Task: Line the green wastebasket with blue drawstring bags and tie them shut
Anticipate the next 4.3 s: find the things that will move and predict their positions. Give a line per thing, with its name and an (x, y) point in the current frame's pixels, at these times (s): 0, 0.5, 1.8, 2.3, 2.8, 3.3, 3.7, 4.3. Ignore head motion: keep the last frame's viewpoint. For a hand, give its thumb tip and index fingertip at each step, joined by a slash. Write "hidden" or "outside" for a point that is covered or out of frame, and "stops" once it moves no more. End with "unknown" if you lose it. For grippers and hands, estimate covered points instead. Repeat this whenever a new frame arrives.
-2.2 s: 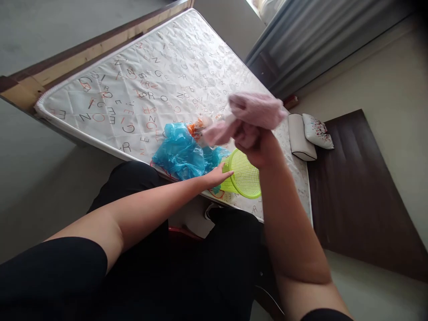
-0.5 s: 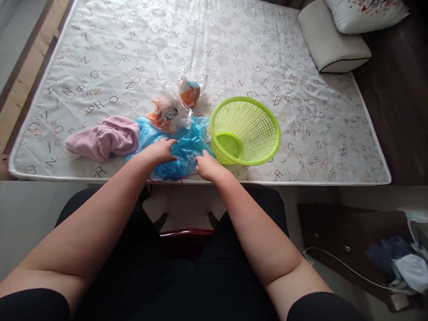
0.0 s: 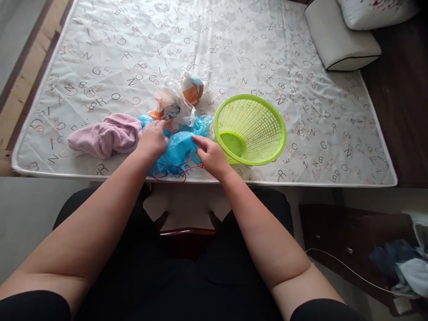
blue drawstring bag: (179, 148) (182, 140) (179, 144) (162, 147) (160, 148) (167, 145) (183, 144) (252, 92)
left hand: (168, 138)/(167, 123) (174, 135)/(177, 128) (167, 125)/(166, 125) (149, 110)/(154, 117) unknown
right hand: (197, 149)/(188, 138) (197, 145)/(194, 123) (201, 135)/(199, 140) (188, 151)/(192, 153) (188, 139)/(195, 124) (191, 144)/(198, 121) (217, 118)/(218, 127) (369, 70)/(331, 47)

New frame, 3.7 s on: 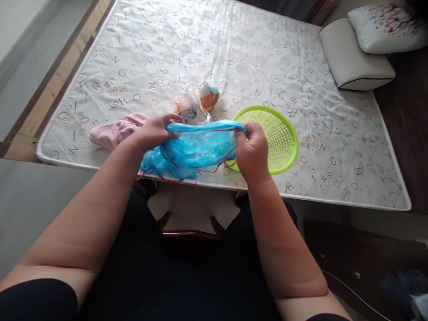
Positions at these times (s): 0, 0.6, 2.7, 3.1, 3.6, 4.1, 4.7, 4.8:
blue drawstring bag: (199, 146) (278, 105) (221, 132) (223, 131) (220, 136) (214, 145) (215, 141) (216, 141)
left hand: (177, 134)/(180, 121) (187, 89)/(206, 94) unknown
right hand: (236, 125)/(236, 133) (396, 95)/(360, 72) (266, 130)/(259, 127) (276, 128)/(271, 126) (268, 133)/(266, 133) (251, 138)/(251, 139) (258, 137)/(258, 139) (260, 137)/(260, 135)

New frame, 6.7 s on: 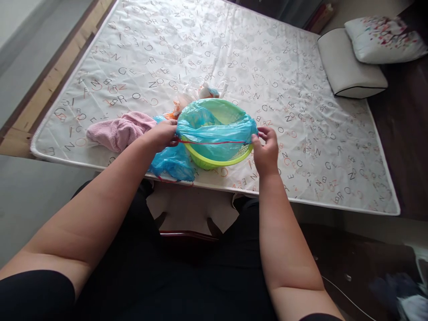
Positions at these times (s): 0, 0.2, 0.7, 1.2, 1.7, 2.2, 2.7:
green wastebasket: (215, 136) (215, 137) (223, 137) (222, 135) (220, 137) (227, 139) (223, 137)
blue drawstring bag: (217, 128) (214, 130) (221, 127) (224, 128) (222, 127) (229, 133) (225, 132)
left hand: (186, 133)/(186, 130) (187, 132)/(186, 127) (181, 119)/(182, 115) (183, 118)/(183, 112) (182, 121)/(182, 115) (190, 129)/(190, 124) (191, 133)/(194, 126)
right hand: (252, 136)/(255, 130) (241, 141)/(242, 132) (256, 135)/(259, 139) (268, 133)/(265, 136) (267, 131)/(262, 133) (278, 137)/(272, 140) (270, 137)/(265, 140)

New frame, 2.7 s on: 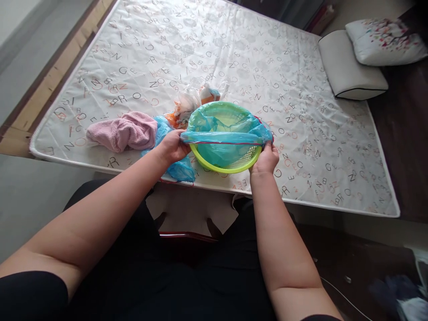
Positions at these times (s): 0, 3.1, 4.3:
left hand: (192, 133)/(195, 127) (195, 138)/(194, 138) unknown
right hand: (271, 138)/(266, 141) (242, 145)/(241, 146) (261, 132)/(259, 136)

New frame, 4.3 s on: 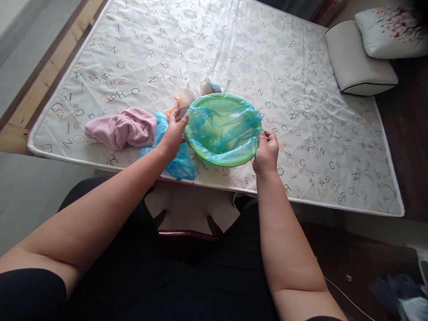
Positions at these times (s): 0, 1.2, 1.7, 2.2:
green wastebasket: (223, 131) (240, 151) (244, 165) (239, 164)
blue drawstring bag: (223, 129) (242, 151) (246, 163) (242, 160)
right hand: (263, 129)/(261, 133) (229, 160)/(223, 162) unknown

